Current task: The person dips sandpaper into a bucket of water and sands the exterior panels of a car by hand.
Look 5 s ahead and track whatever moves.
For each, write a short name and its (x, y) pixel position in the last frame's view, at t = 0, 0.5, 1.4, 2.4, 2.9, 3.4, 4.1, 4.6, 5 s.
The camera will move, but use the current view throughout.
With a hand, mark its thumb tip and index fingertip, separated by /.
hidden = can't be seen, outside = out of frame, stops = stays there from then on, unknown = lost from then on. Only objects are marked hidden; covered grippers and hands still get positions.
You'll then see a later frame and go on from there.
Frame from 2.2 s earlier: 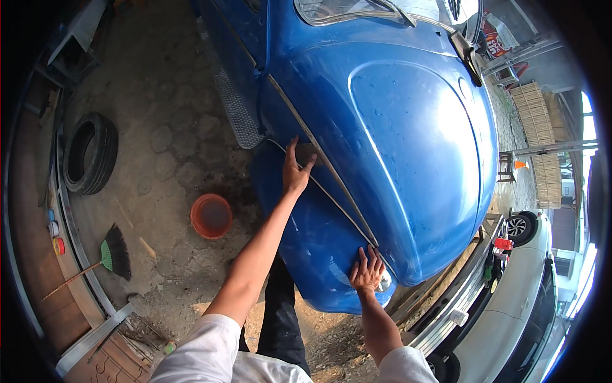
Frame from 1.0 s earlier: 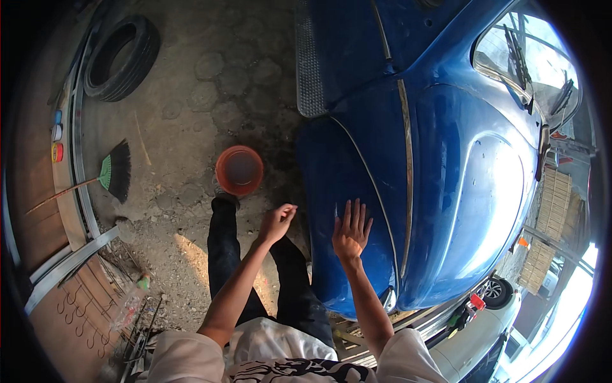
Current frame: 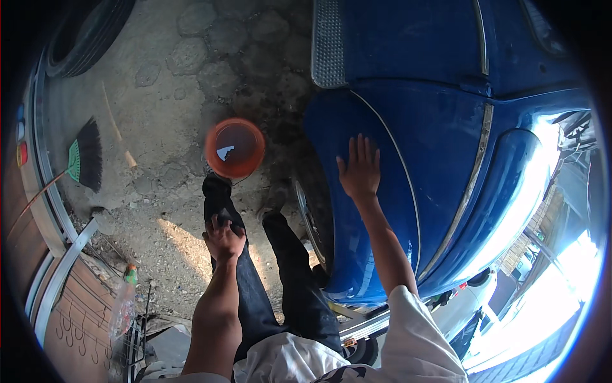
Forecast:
grey sandpaper sheet: hidden hidden hidden (374, 214) (381, 215) (388, 196) stops
left hand: (235, 231)/(226, 223) (234, 228)/(227, 222) (225, 229)/(219, 223) (230, 223)/(224, 217) (229, 225)/(222, 219) (224, 221)/(217, 217) (223, 215)/(216, 212) (178, 227)/(171, 222) (182, 231)/(181, 227)
right hand: (344, 161)/(356, 142) (351, 168)/(359, 149) (362, 191)/(369, 178) (353, 211)/(364, 192) (363, 212)/(368, 192) (316, 286)/(327, 272) (308, 317)/(318, 301) (291, 291)/(302, 284) (277, 257)/(290, 249)

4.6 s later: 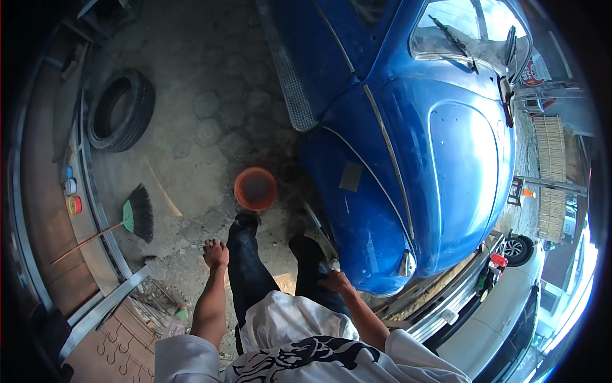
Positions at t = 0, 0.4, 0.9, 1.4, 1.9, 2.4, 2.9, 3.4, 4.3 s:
left hand: (222, 243)/(217, 242) (225, 236)/(224, 238) (224, 267)/(222, 267) (278, 297)/(277, 292) (296, 292)/(284, 285) (305, 272)/(299, 268) (286, 280)/(267, 284) (249, 268)/(246, 268) (261, 265)/(259, 266)
right hand: (315, 282)/(327, 279) (300, 259)/(312, 254) (305, 259)/(313, 256) (308, 274)/(318, 265) (321, 277)/(332, 270) (331, 276)/(333, 275) (319, 259)/(324, 257) (343, 243)/(338, 247) (323, 265)/(330, 262)

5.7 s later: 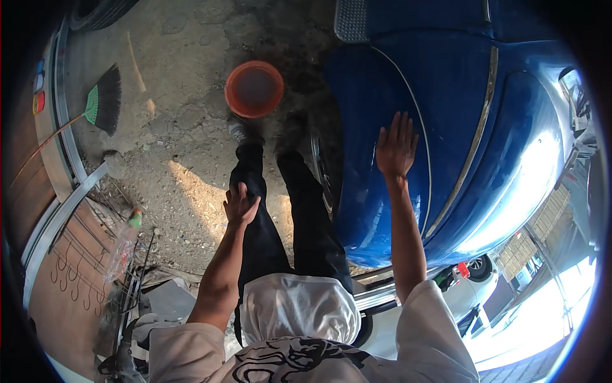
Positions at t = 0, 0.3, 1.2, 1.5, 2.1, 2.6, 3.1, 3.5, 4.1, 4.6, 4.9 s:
grey sandpaper sheet: hidden hidden hidden (381, 163) (394, 177) (403, 188) (383, 234) (389, 238) stops
left hand: (259, 196)/(245, 189) (266, 192)/(257, 175) (263, 185)/(254, 174) (260, 187)/(251, 177) (258, 182)/(251, 172) (254, 177)/(248, 168) (274, 158)/(272, 148) (351, 202)/(358, 193) (321, 186)/(320, 175) (313, 199)/(310, 189) (349, 193)/(356, 176)
right hand: (385, 132)/(398, 116) (383, 114)/(395, 99) (378, 156)/(387, 139) (371, 164)/(380, 146) (398, 168)/(412, 152) (384, 189)/(398, 175) (376, 221)/(394, 221) (312, 221)/(325, 217) (272, 245)/(272, 248) (273, 251)/(268, 247) (272, 263)/(266, 257)

